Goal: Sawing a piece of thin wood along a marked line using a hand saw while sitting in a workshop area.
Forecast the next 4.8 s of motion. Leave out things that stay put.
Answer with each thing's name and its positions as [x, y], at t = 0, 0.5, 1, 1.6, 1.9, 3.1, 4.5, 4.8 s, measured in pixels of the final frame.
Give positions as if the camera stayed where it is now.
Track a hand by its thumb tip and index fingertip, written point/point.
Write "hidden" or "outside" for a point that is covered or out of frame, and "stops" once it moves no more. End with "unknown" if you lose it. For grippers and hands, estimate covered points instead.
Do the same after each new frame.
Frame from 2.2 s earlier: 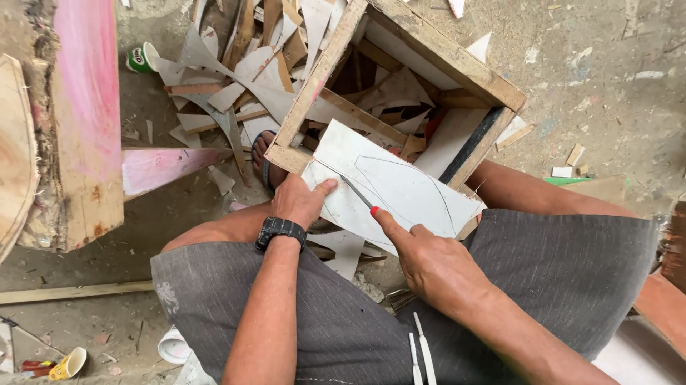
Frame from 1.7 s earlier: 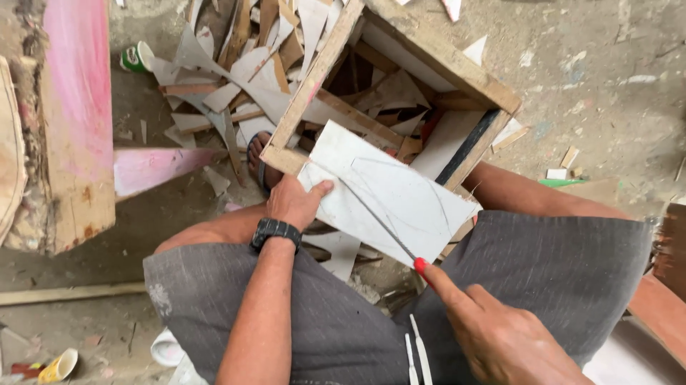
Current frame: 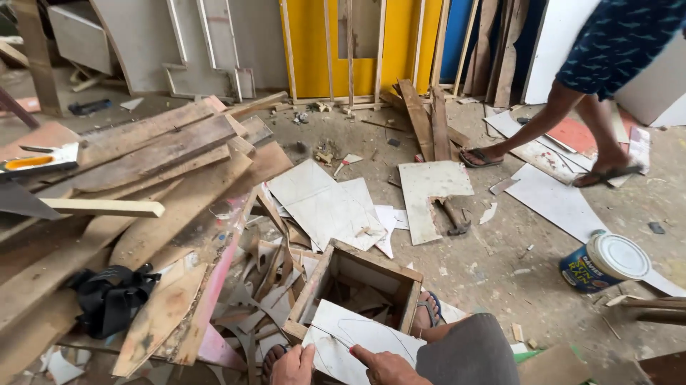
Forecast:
right hand: [372, 369]/[351, 347] [352, 374]/[350, 342] [369, 375]/[353, 345] [376, 368]/[356, 345] [375, 369]/[357, 350] unknown

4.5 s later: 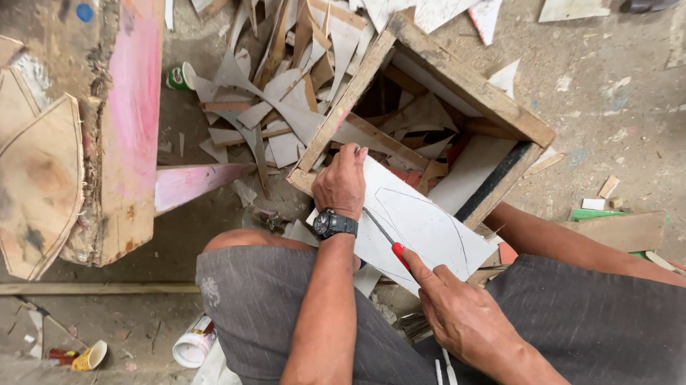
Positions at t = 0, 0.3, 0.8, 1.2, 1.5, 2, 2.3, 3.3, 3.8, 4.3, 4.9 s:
narrow hand saw with red handle: [397, 248] [392, 243] [429, 281] [400, 247] [425, 279] [416, 272] [395, 240] [388, 240] [415, 264] [391, 238] [420, 290]
white plywood piece with pencilled curves: [413, 225] [411, 215] [410, 219] [411, 218] [410, 221] [408, 219] [409, 219] [405, 218] [405, 213] [407, 214] [405, 219]
right hand: [424, 296]/[404, 245] [416, 290]/[397, 244] [463, 335]/[432, 280] [436, 304]/[405, 252] [463, 338]/[429, 278] [451, 329]/[418, 273] [431, 291]/[400, 241] [422, 287]/[393, 240] [451, 321]/[418, 265] [432, 291]/[393, 242] [459, 351]/[424, 284]

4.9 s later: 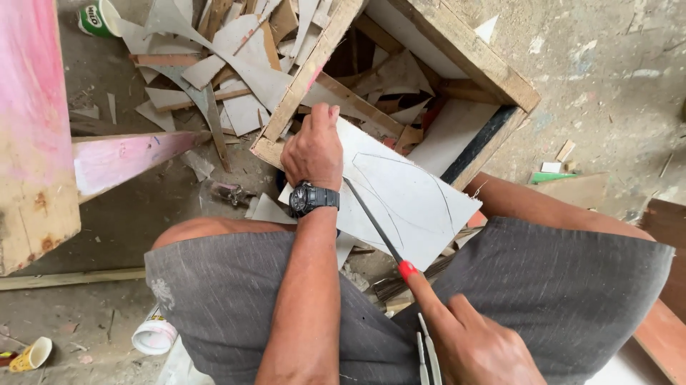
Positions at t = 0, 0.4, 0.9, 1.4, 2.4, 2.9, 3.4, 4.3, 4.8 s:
narrow hand saw with red handle: [405, 267] [379, 219] [372, 221] [379, 232] [396, 263] [380, 228] [419, 285] [413, 272] [388, 239]
right hand: [445, 326]/[410, 261] [417, 272]/[385, 225] [412, 275]/[376, 221] [418, 282]/[382, 233] [436, 321]/[401, 255] [418, 280]/[385, 230] [470, 329]/[425, 282] [445, 334]/[417, 272] [420, 295]/[393, 238]

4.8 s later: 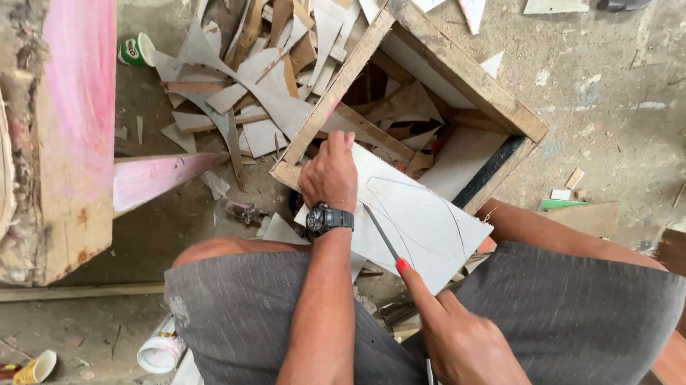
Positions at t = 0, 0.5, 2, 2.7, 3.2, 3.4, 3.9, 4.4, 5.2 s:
narrow hand saw with red handle: [401, 264] [393, 250] [411, 269] [441, 318] [395, 254] [395, 255] [388, 242] [431, 301] [389, 249]
right hand: [432, 322]/[406, 263] [431, 305]/[400, 251] [447, 328]/[417, 273] [490, 367]/[449, 314] [434, 310]/[399, 256] [431, 308]/[398, 254] [420, 293]/[394, 246] [466, 351]/[435, 298] [428, 302]/[395, 248]

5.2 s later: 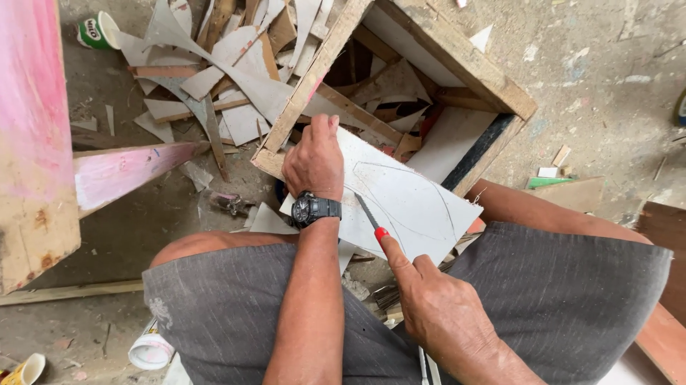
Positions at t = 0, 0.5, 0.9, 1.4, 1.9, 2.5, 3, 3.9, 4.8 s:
narrow hand saw with red handle: [381, 233] [419, 280] [391, 238] [432, 285] [386, 234] [413, 268] [381, 224] [385, 234] [397, 251]
right hand: [421, 285]/[386, 233] [453, 340]/[422, 272] [429, 292]/[398, 241] [466, 331]/[433, 284] [424, 287]/[391, 236] [447, 321]/[417, 264] [411, 269]/[386, 223] [420, 281]/[390, 232] [431, 299]/[404, 253]

